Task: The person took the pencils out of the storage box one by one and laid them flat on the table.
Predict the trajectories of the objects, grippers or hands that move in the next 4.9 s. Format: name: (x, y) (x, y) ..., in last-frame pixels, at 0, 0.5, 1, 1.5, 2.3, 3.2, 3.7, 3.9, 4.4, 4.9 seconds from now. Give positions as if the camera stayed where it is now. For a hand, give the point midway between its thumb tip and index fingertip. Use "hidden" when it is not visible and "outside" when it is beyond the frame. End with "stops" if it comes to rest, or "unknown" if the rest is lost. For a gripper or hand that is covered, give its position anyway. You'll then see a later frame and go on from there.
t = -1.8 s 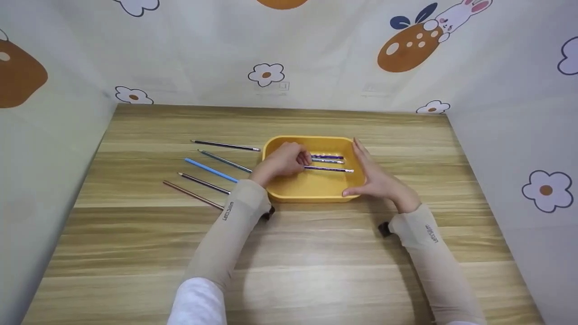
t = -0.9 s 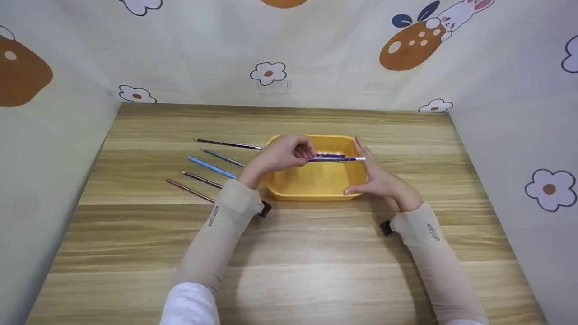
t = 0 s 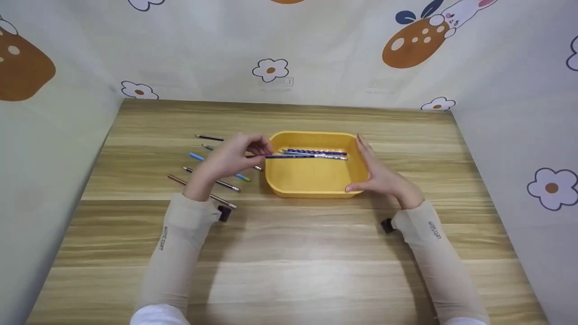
dark blue striped pencil with white eraser: (291, 156) (233, 170) (213, 194) (202, 210) (195, 203) stops
left hand: (264, 159) (217, 172) (194, 195) (184, 210) (185, 199) (220, 184) (239, 179) (248, 179) (273, 172) (296, 162)

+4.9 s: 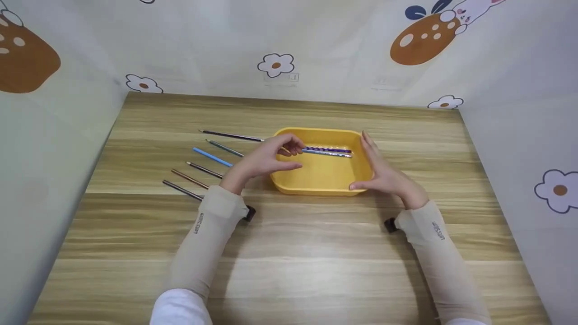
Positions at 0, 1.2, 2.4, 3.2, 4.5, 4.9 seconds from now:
light blue pencil with white eraser: (319, 153) (319, 153) (329, 161) (328, 152) (307, 149) (267, 151)
left hand: (300, 159) (311, 160) (311, 165) (303, 156) (277, 158) (239, 160)

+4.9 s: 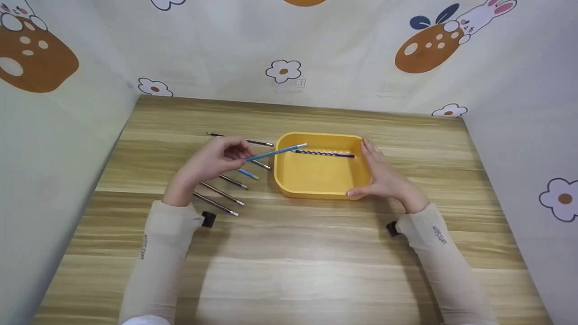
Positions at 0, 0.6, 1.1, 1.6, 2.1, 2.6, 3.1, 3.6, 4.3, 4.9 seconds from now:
light blue pencil with white eraser: (273, 153) (223, 178) (196, 203) (191, 215) stops
left hand: (245, 162) (201, 183) (178, 205) (175, 212) (180, 206) (185, 196) (190, 188) (207, 184) (244, 180) (276, 159)

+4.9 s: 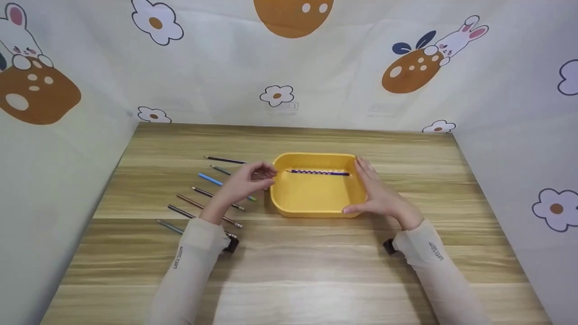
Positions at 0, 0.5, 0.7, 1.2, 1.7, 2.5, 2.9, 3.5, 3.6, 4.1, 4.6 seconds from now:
purple pencil with pale dots: (318, 172) (318, 172) (318, 172) (318, 172) (318, 172) (326, 180) (328, 179) (299, 151) (291, 145) (253, 132) (235, 147)
left hand: (272, 180) (295, 171) (300, 171) (302, 175) (298, 178) (303, 185) (300, 183) (271, 162) (264, 158) (229, 147) (212, 140)

